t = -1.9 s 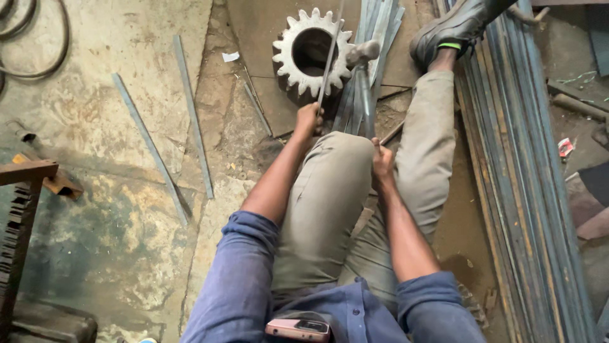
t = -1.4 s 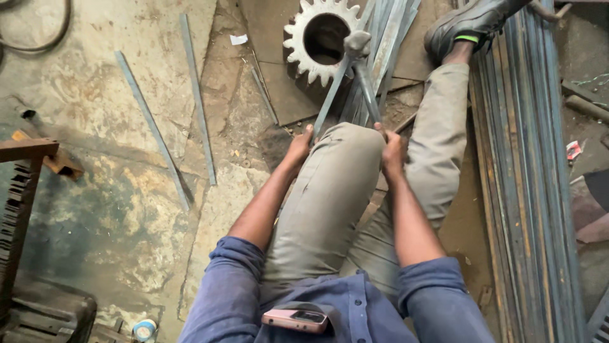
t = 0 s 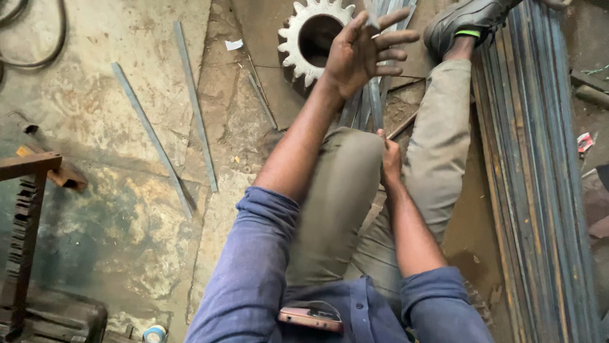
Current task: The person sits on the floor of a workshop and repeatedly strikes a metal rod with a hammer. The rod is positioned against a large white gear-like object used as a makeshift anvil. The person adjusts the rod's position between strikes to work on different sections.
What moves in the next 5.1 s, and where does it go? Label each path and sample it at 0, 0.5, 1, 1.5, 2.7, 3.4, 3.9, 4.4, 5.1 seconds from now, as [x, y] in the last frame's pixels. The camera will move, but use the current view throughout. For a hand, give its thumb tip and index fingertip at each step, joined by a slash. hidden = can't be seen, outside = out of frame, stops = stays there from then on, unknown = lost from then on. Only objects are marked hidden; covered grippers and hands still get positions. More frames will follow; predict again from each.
metal-handled hammer: [376, 103] [390, 79] [407, 56] [387, 102] [381, 130] [386, 179] [383, 159] [391, 159] [391, 147]
flat grey metal strip: [371, 14] [343, 51] [327, 95] [327, 98] hidden hidden hidden hidden hidden
flat grey metal strip: [152, 140] [152, 140] [152, 140] [152, 140] [152, 140] [150, 152] [183, 112] [193, 109] [225, 95]
flat grey metal strip: [196, 107] [196, 107] [196, 107] [196, 107] [196, 107] [196, 107] [194, 101] [205, 102] [239, 90]
left hand: [362, 16]/[401, 17] [321, 113]/[321, 127] [294, 164]/[295, 177] [318, 138]/[322, 131] [210, 175]/[170, 172] [190, 186]/[182, 191] [217, 157]/[198, 155] [231, 154]/[228, 155] [263, 143]/[248, 144]
right hand: [382, 131]/[371, 150] [389, 131]/[383, 144] [401, 117]/[390, 130] [390, 134]/[380, 152] [370, 156]/[373, 166] [381, 185]/[379, 189] [386, 181]/[388, 161] [390, 163]/[388, 151] [402, 148]/[393, 147]

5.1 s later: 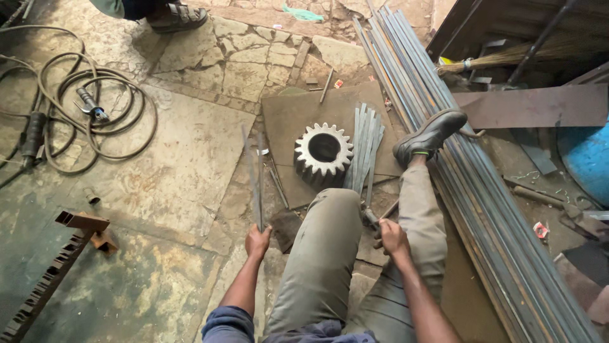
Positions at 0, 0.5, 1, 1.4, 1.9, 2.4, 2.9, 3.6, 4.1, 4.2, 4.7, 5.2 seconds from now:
metal-handled hammer: [374, 222] [376, 222] [383, 216] [382, 217] [379, 203] [379, 204] [372, 206] [384, 202] [385, 211] [384, 213] [377, 214] [378, 214]
flat grey metal strip: [252, 179] [268, 179] [270, 177] [269, 181] [264, 175] [269, 173] [269, 176] [272, 171] stops
flat grey metal strip: [261, 181] [275, 183] [277, 181] [277, 187] [274, 175] [283, 169] [285, 178] [286, 150] [310, 142] [317, 145] [304, 153] [308, 157]
left hand: [273, 224]/[260, 227] [279, 216]/[270, 214] [272, 209]/[272, 215] [271, 218]/[271, 227] [269, 225]/[265, 230] [275, 223]/[274, 229] [278, 217]/[279, 227] [268, 202]/[270, 207] [283, 186]/[281, 195] [287, 186]/[285, 195] [292, 187]/[289, 194] [283, 195]/[280, 198]
right hand: [382, 221]/[376, 223] [384, 209]/[378, 219] [399, 198]/[389, 208] [396, 195]/[386, 212] [395, 184]/[389, 199] [381, 184]/[383, 202] [369, 185]/[375, 201] [382, 168]/[381, 194] [383, 184]/[388, 203] [378, 189]/[386, 204] [369, 205]/[374, 209] [375, 202]/[379, 210]

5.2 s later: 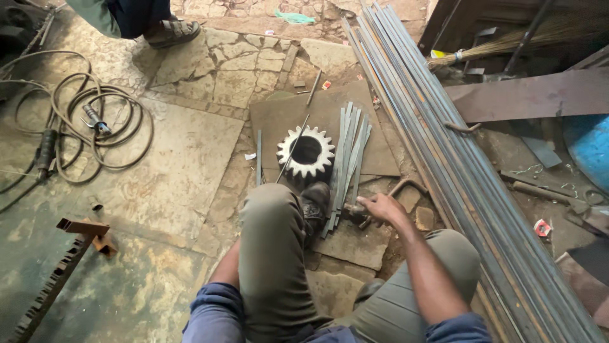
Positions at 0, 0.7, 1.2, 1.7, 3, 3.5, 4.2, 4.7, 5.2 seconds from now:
metal-handled hammer: [363, 211] [359, 210] [360, 210] [361, 212] [363, 219] [364, 227] [363, 234] [363, 222] [371, 185]
flat grey metal strip: [290, 154] [289, 145] [294, 136] [295, 136] [294, 139] [295, 149] [305, 118] [306, 148] [323, 155]
left hand: [272, 192]/[271, 195] [271, 189]/[271, 191] [276, 179]/[276, 183] [277, 178]/[278, 184] [277, 181]/[278, 188] [288, 179]/[298, 187] [305, 127]/[320, 132] [301, 187]/[305, 196] [312, 192]/[314, 202]
right hand: [359, 198]/[365, 207] [368, 202]/[370, 215] [368, 206]/[369, 218] [371, 208]/[370, 218] [367, 220]/[369, 217] [373, 232]/[373, 229] [370, 252]/[373, 244] [366, 258]/[358, 259] [372, 230]/[373, 233]

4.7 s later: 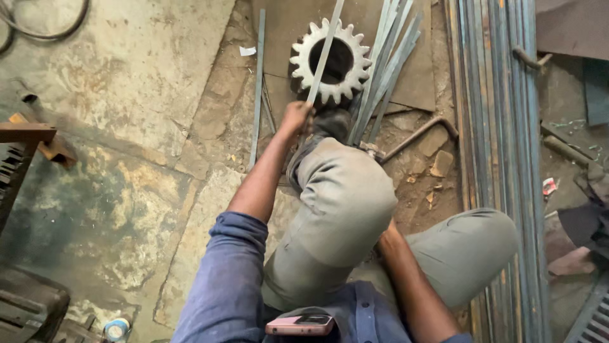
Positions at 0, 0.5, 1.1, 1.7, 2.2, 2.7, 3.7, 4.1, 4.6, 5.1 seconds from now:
metal-handled hammer: [377, 159] [403, 123] [380, 89] [469, 48] [366, 100] [368, 128] [379, 113] [432, 93] [411, 70] [371, 113]
flat grey metal strip: [325, 50] [344, 63] [335, 85] [315, 104] [315, 104] [359, 40] [336, 68] [335, 71] [328, 70] [323, 77]
left hand: [311, 104]/[314, 115] [321, 110]/[322, 122] [305, 141]/[305, 150] [277, 171]/[278, 184] [282, 168]/[283, 181] [355, 62]/[370, 74] [314, 115]/[308, 121] [319, 108]/[316, 125] [304, 133]/[304, 147] [302, 144]/[300, 156]
right hand: [374, 200]/[363, 195] [392, 178]/[391, 178] [385, 133]/[380, 143] [459, 70]/[434, 64] [371, 132]/[371, 139] [371, 154]/[367, 166] [380, 163]/[367, 172] [403, 146]/[391, 150] [404, 126]/[388, 134] [374, 164]/[370, 174]

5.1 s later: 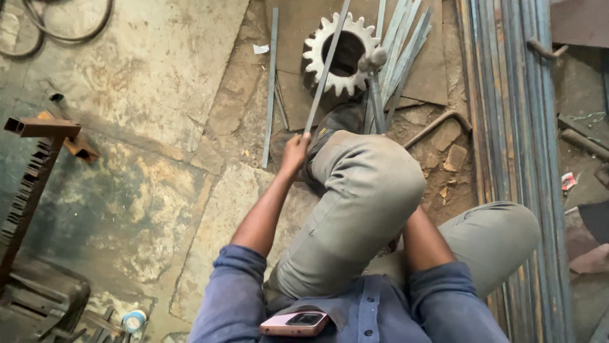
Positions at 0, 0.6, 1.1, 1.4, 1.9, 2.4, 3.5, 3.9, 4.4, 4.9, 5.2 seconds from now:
metal-handled hammer: [375, 97] [368, 117] [369, 113] [364, 99] [400, 77] [420, 62] [395, 99] [423, 102] [501, 16] [378, 59] [370, 96]
flat grey metal strip: [326, 65] [343, 29] [345, 36] [328, 57] [341, 61] [340, 84] [340, 70] [336, 42] [318, 82] [317, 79] [345, 41]
left hand: [308, 133]/[306, 146] [339, 41]/[358, 50] [338, 36]/[356, 43] [307, 108]/[309, 113] [312, 106]/[311, 115] [299, 140]/[298, 146] [296, 142]/[296, 147] [299, 77]/[322, 96] [289, 151]/[288, 166] [288, 149]/[288, 161] [336, 80]/[344, 85]
right hand: [380, 148]/[376, 160] [373, 145]/[370, 160] [374, 149]/[371, 164] [379, 155]/[373, 170] [398, 124]/[387, 136] [420, 111]/[404, 123] [393, 135]/[380, 149] [414, 147]/[398, 163] [484, 53]/[454, 63] [383, 95]/[379, 116] [383, 143]/[382, 150]

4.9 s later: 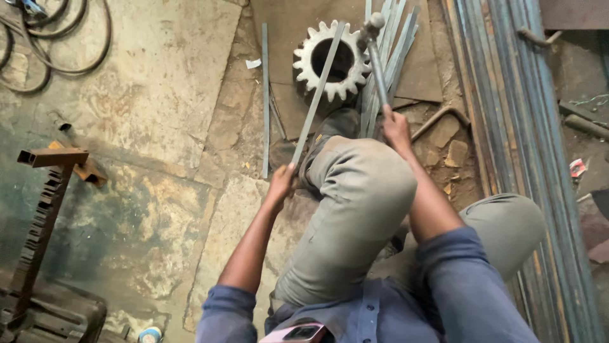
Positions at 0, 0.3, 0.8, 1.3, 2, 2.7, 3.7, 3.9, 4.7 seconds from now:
metal-handled hammer: [378, 69] [372, 106] [378, 116] [370, 102] [402, 71] [373, 102] [378, 114] [377, 98] [383, 55]
flat grey metal strip: [318, 93] [341, 57] [362, 25] [336, 62] [328, 97] [332, 73] [356, 53] [333, 60] [315, 85]
left hand: [293, 164]/[293, 175] [335, 95]/[343, 99] [361, 31]/[371, 44] [328, 92]/[332, 102] [297, 163]/[301, 180] [325, 108]/[338, 106] [353, 64]/[368, 66] [325, 102]/[327, 107] [272, 155]/[271, 149]
right hand: [385, 105]/[382, 125] [388, 153]/[388, 160] [386, 150]/[385, 153] [393, 168]/[390, 173] [401, 127]/[396, 136] [392, 163]/[387, 175] [388, 157]/[381, 170] [394, 161]/[385, 174] [396, 100]/[388, 120]

